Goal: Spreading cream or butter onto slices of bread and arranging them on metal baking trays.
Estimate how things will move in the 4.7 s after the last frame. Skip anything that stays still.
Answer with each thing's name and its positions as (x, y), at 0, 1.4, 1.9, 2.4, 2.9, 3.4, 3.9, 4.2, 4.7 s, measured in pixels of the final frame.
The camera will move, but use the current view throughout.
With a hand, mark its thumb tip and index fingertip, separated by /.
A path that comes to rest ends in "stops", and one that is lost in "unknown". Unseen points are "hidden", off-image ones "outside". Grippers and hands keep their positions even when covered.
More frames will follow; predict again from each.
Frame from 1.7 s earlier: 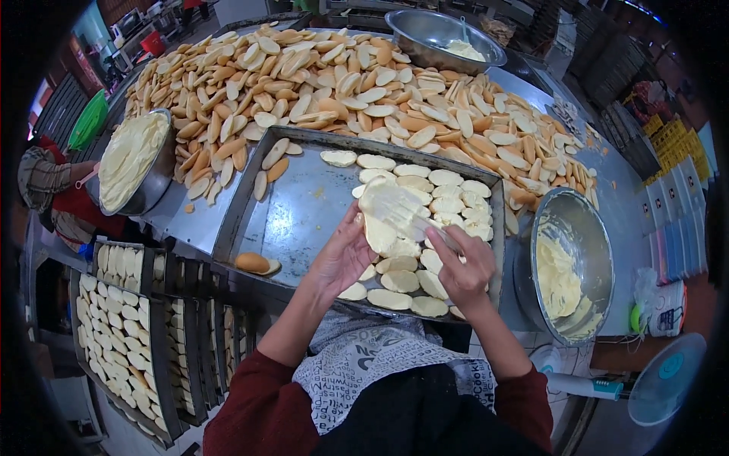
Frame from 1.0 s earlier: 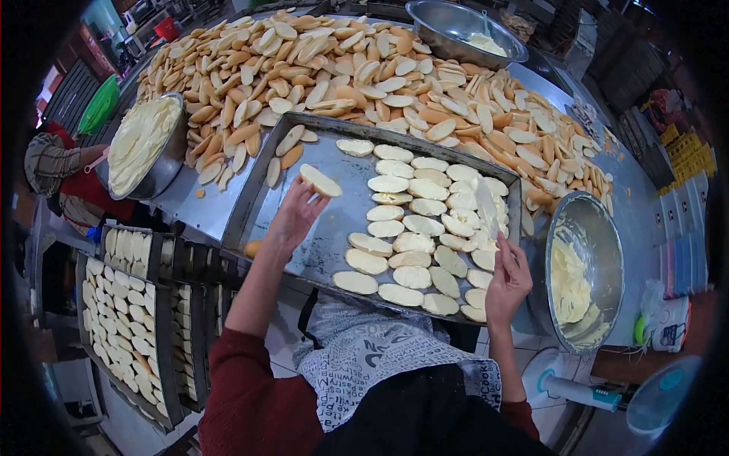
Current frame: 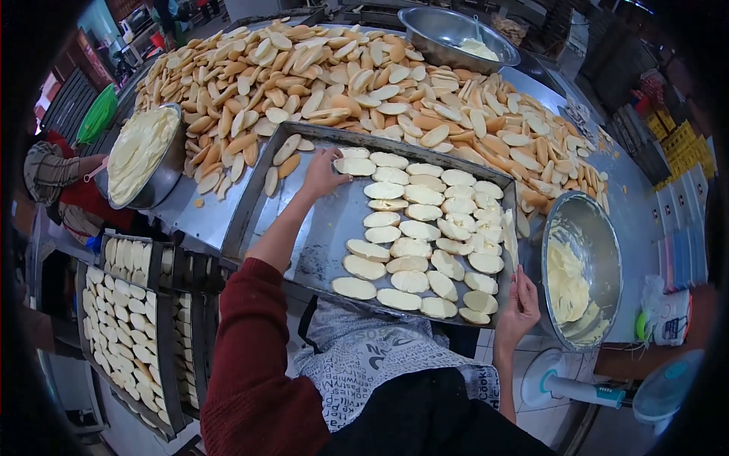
plastic spatula: (510, 239) (502, 241) (433, 225) (410, 216) (431, 230) (416, 229) (444, 195) (491, 223) (515, 243)
oval bread slice: hidden (277, 199) (388, 212) (421, 226) (393, 211) (403, 227) (364, 205) (345, 192) (352, 181)
left hand: (348, 180)/(340, 159) (287, 203)/(275, 191) (363, 202)/(387, 200) (385, 216)/(405, 210) (362, 210)/(376, 186) (375, 219)/(385, 193) (349, 203)/(360, 191) (336, 194)/(330, 182) (340, 193)/(337, 169)
right hand: (515, 284)/(522, 266) (505, 281)/(510, 263) (451, 270)/(451, 250) (436, 258)/(435, 239) (476, 278)/(463, 250) (465, 274)/(446, 246) (479, 256)/(471, 226) (501, 269)/(504, 248) (521, 286)/(526, 269)

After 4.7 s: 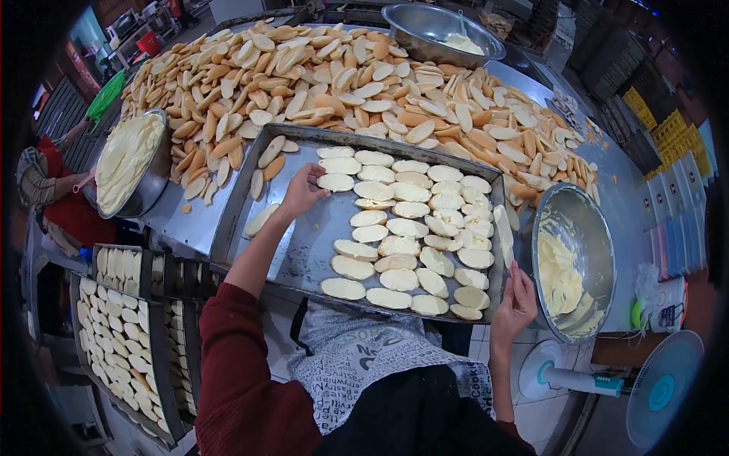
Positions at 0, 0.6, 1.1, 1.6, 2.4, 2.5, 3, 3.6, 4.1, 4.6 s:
plastic spatula: (503, 237) (529, 241) (537, 242) (555, 260) (533, 227) (503, 218) (412, 205) (424, 235) (422, 179) (433, 186)
long bread slice: (260, 220) (260, 220) (260, 220) (267, 215) (369, 194) (386, 199) (409, 217) (383, 195) (403, 222) (379, 208)
left hand: (325, 194)/(321, 170) (325, 178)/(312, 156) (320, 192)/(312, 170) (264, 225)/(257, 211) (346, 190)/(362, 184) (365, 195)/(379, 187) (388, 205)/(403, 196) (371, 198)/(375, 178) (386, 218)/(391, 193) (366, 208)/(370, 186)
right hand: (511, 280)/(516, 263) (529, 286)/(537, 268) (538, 285)/(546, 268) (559, 286)/(557, 276) (551, 272)/(545, 259) (521, 265)/(516, 250) (451, 256)/(444, 230) (476, 281)/(460, 249) (463, 235)/(450, 206) (476, 245)/(467, 211)

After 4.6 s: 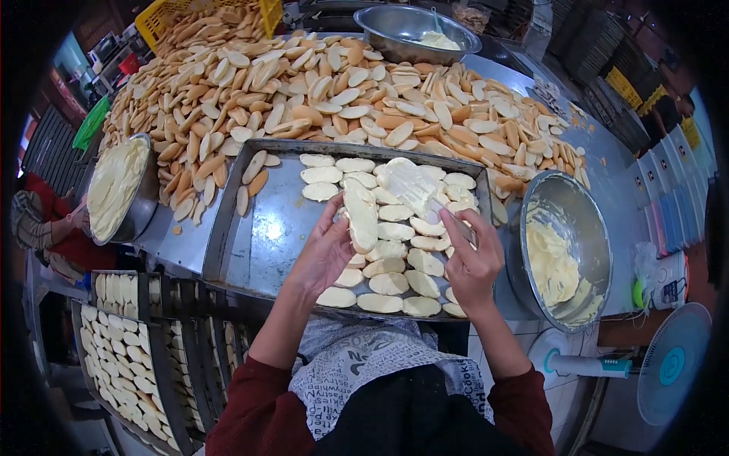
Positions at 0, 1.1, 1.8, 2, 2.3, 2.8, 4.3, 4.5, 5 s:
plastic spatula: (412, 188) (398, 231) (526, 206) (565, 271) (564, 280) hidden hidden hidden hidden
long bread slice: (360, 214) (347, 207) (308, 214) (314, 206) (317, 211) stops
large pile of bread slices: (323, 97) (323, 97) (323, 97) (323, 97) (323, 97) (323, 97) (294, 61) (258, 53) (231, 83)
left hand: (347, 216)/(351, 193) (336, 209)/(332, 183) (306, 222)/(296, 205) (312, 220)/(302, 201) (305, 221)/(297, 196) (219, 231)/(214, 232) (222, 249)/(220, 253) (226, 254)/(225, 257) (227, 256)/(229, 253)
right hand: (461, 243)/(448, 210) (452, 273)/(428, 246) (535, 248)/(538, 227) (580, 292)/(583, 277) (569, 300)/(570, 296) (471, 178)/(475, 176) (338, 92)/(341, 66) (252, 69)/(242, 42) (242, 65)/(250, 44)

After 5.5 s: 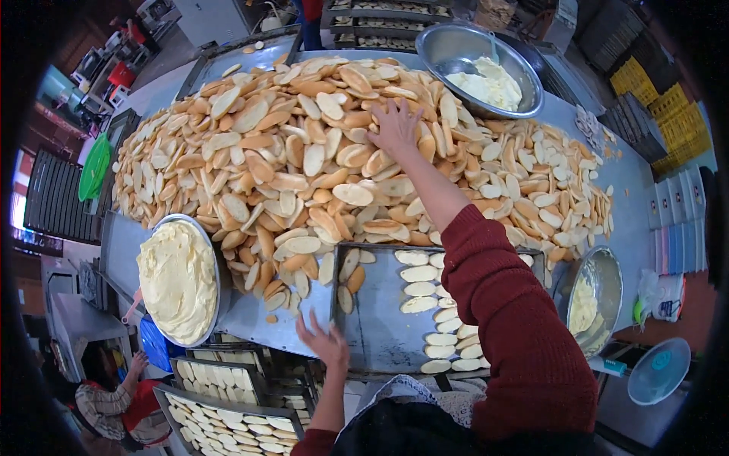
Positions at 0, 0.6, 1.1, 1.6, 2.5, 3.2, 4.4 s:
large pile of bread slices: (353, 162) (403, 168) (403, 162) (332, 170) (412, 170) (342, 166) (343, 162)
left hand: (338, 320)/(323, 306) (417, 235)/(405, 199) (404, 227)/(392, 202) (333, 252)/(314, 230) (403, 226)/(383, 192) (336, 239)/(316, 221) (309, 233)/(287, 221)
right hand: (371, 135)/(376, 109) (478, 156)/(478, 148) (438, 115)/(452, 97) (321, 121)/(325, 93) (525, 178)/(524, 163) (329, 135)/(331, 93) (371, 158)/(355, 138)

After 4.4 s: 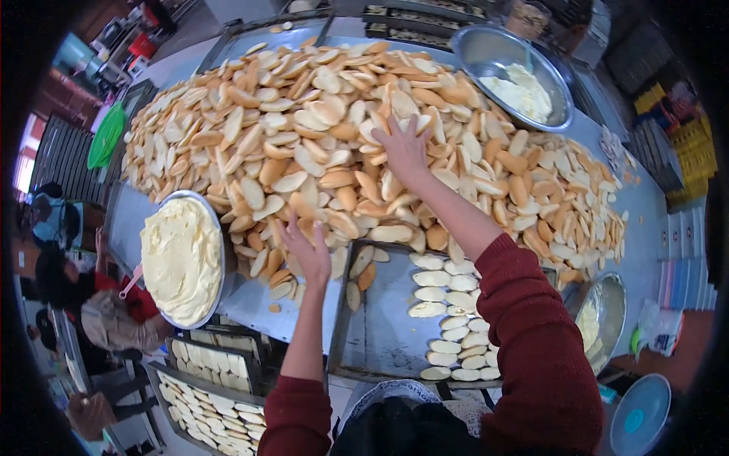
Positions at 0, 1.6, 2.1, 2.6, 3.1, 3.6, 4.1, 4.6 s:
large pile of bread slices: (364, 154) (412, 177) (396, 173) stops
golden-crusted bread slice: hidden (431, 264) (435, 265) (438, 266) (410, 260) (371, 245) (384, 206) (384, 206)
plain bread slice: hidden (444, 283) (444, 283) (446, 285) (435, 267) (433, 270) (447, 200) (447, 200)
left hand: (323, 226)/(300, 211) (396, 243)/(395, 220) (428, 272)/(429, 255) (436, 276)/(435, 262) (408, 260)/(407, 252) (362, 246)/(359, 244) (395, 262)/(397, 260) (412, 263)/(413, 259)
right hand: (394, 154)/(380, 131) (524, 216)/(527, 199) (455, 290)/(457, 278) (456, 286)/(459, 278) (452, 260)/(459, 260) (448, 264)/(451, 266) (463, 257)/(465, 256) (443, 278)/(447, 270)

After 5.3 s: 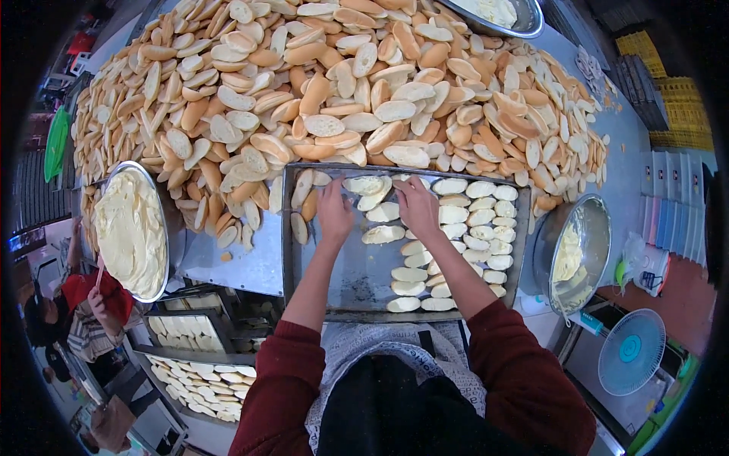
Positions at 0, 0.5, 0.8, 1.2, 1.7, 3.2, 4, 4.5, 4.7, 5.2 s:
large pile of bread slices: (335, 91) (335, 91) (335, 91) (335, 91) (335, 91) (316, 74) (340, 84) (385, 86) (388, 85) (378, 79)
left hand: (346, 199)/(342, 178) (344, 198)/(342, 182) (345, 193)/(344, 175) (344, 191)/(344, 173) (345, 204)/(349, 183) (288, 137)/(278, 125) (340, 155)/(344, 131) (335, 181)/(328, 157) (328, 229)/(316, 210) (334, 234)/(327, 233)
right hand: (399, 192)/(399, 184) (395, 195)/(394, 185) (388, 199)/(387, 186) (382, 208)/(387, 195) (399, 210)/(403, 194) (339, 118)/(325, 94) (447, 88)/(452, 70) (489, 132)/(481, 109) (522, 109)/(527, 90) (550, 131)/(555, 120)

